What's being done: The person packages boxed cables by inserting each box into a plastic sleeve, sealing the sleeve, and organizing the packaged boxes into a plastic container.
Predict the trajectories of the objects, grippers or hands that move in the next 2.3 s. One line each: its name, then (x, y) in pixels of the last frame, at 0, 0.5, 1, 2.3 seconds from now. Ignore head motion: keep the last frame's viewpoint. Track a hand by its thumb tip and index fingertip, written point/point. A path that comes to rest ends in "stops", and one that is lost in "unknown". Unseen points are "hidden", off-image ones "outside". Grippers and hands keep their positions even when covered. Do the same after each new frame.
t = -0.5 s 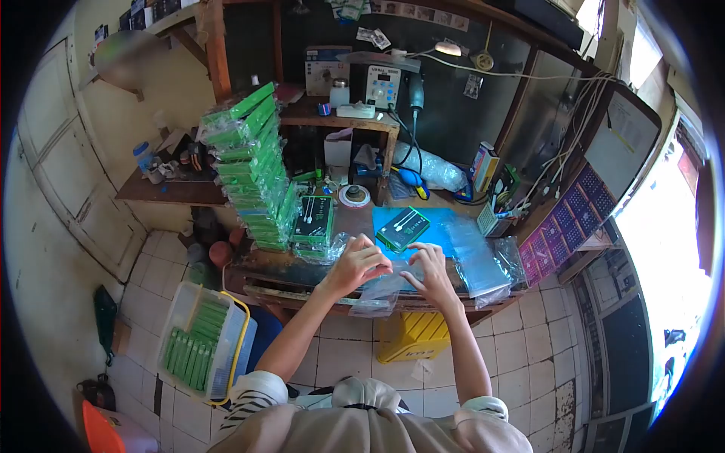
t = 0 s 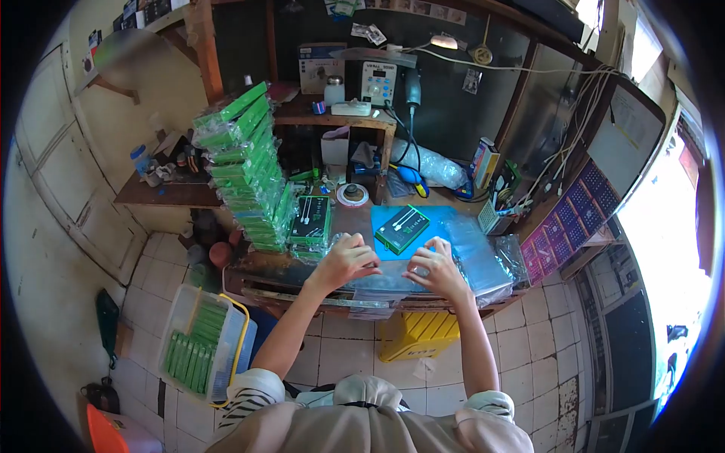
black and green cable box: (402, 229) (402, 229) (402, 229) (465, 193)
clear plastic sleeve: (379, 288) (371, 278) (366, 268) (412, 253)
left hand: (379, 272)/(377, 264) (373, 252)/(372, 246) (364, 240)/(361, 234) (408, 232)/(408, 224)
right hand: (406, 275)/(414, 269) (420, 232)/(412, 217) (412, 239)/(385, 220) (459, 206)/(457, 198)

